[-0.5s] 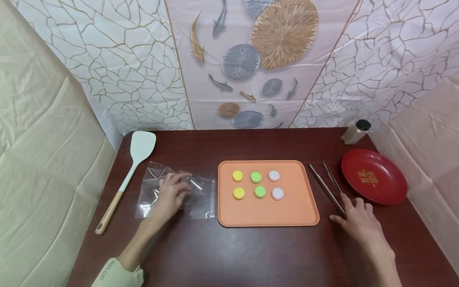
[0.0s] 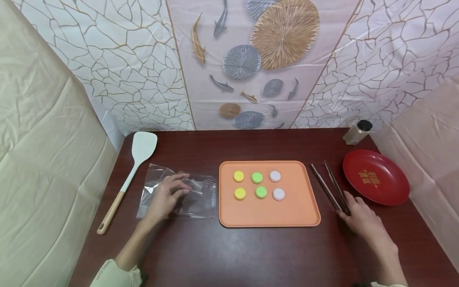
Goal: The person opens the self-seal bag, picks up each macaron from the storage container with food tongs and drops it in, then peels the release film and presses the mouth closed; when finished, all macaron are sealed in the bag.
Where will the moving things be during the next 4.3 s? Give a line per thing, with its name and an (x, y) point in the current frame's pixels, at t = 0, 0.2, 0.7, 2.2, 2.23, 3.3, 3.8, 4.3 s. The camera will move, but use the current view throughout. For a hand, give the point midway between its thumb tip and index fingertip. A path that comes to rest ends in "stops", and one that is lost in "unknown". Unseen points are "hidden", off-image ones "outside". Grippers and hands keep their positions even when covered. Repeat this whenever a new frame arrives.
metal food tongs: (336, 197) (336, 197) (339, 193) (299, 191) (298, 192) (220, 204) (202, 202) (195, 200)
pale lilac macaron: (275, 176) (275, 176) (275, 176) (265, 176) (262, 177) (187, 201) hidden hidden
right hand: (345, 202) (344, 204) (346, 199) (312, 200) (309, 201) (238, 208) (219, 203) (210, 201)

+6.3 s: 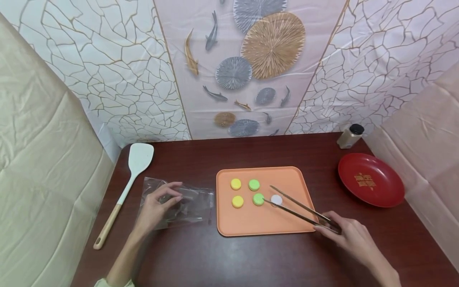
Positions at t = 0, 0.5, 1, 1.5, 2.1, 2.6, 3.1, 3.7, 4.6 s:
metal food tongs: (303, 213) (311, 216) (312, 216) (309, 213) (279, 209) (248, 207) (222, 209) (197, 204) (193, 202)
pale lilac macaron: (276, 200) (276, 200) (276, 200) (272, 196) (241, 196) (212, 198) (189, 204) hidden hidden
right hand: (320, 224) (329, 228) (328, 226) (326, 221) (294, 214) (264, 214) (239, 215) (210, 206) (208, 204)

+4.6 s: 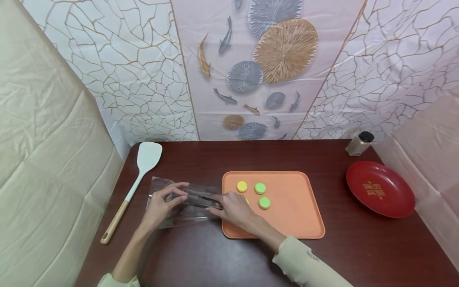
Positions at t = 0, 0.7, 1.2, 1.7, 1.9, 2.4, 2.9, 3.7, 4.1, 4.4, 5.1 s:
metal food tongs: (199, 202) (225, 209) (278, 215) (301, 218) (298, 218) (296, 218) (264, 211) (216, 210) (208, 209) (208, 209) (250, 208)
green macaron: (265, 203) (265, 203) (265, 203) (265, 203) (265, 203) (260, 202) (228, 200) (184, 206) (178, 206) stops
right hand: (215, 205) (247, 216) (297, 226) (319, 228) (315, 227) (313, 226) (281, 221) (234, 216) (227, 214) (225, 212) (268, 214)

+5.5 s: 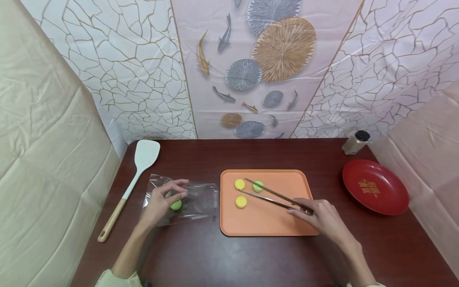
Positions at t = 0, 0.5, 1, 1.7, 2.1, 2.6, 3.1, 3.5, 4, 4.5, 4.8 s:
metal food tongs: (277, 199) (291, 201) (290, 202) (277, 203) (262, 205) (241, 206) (222, 200) (210, 197) (207, 198) (232, 202) (253, 206)
green macaron: (257, 186) (257, 186) (257, 187) (243, 189) (227, 194) (206, 199) (191, 194) (181, 190) (177, 192) stops
right hand: (293, 208) (305, 209) (303, 209) (292, 210) (278, 213) (256, 210) (240, 207) (228, 204) (225, 204) (250, 210) (270, 213)

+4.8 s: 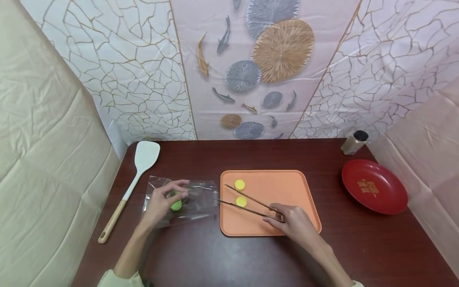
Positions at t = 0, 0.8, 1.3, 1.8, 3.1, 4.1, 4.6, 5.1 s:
metal food tongs: (252, 206) (274, 216) (272, 215) (262, 213) (223, 210) (263, 196) (269, 198) (262, 201)
yellow macaron: (242, 202) (242, 202) (238, 202) (227, 202) (192, 203) stops
right hand: (269, 213) (288, 222) (288, 221) (277, 220) (239, 216) (279, 204) (284, 208) (276, 210)

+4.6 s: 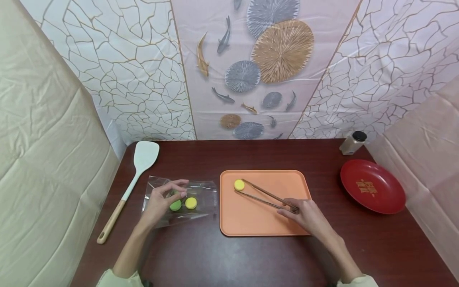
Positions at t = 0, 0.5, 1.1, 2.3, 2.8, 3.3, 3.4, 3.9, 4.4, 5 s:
metal food tongs: (268, 198) (261, 201) (232, 201) (222, 199) (311, 195) (335, 203) (333, 204) (328, 214) stops
yellow macaron: (239, 185) (230, 186) (203, 189) (191, 189) stops
left hand: (192, 191) (192, 191) (192, 191) (193, 191) (192, 191) (192, 191) (192, 191) (192, 191) (194, 193) (202, 182)
right hand: (284, 208) (275, 210) (249, 209) (242, 209) (319, 209) (346, 215) (343, 217) (336, 226) unknown

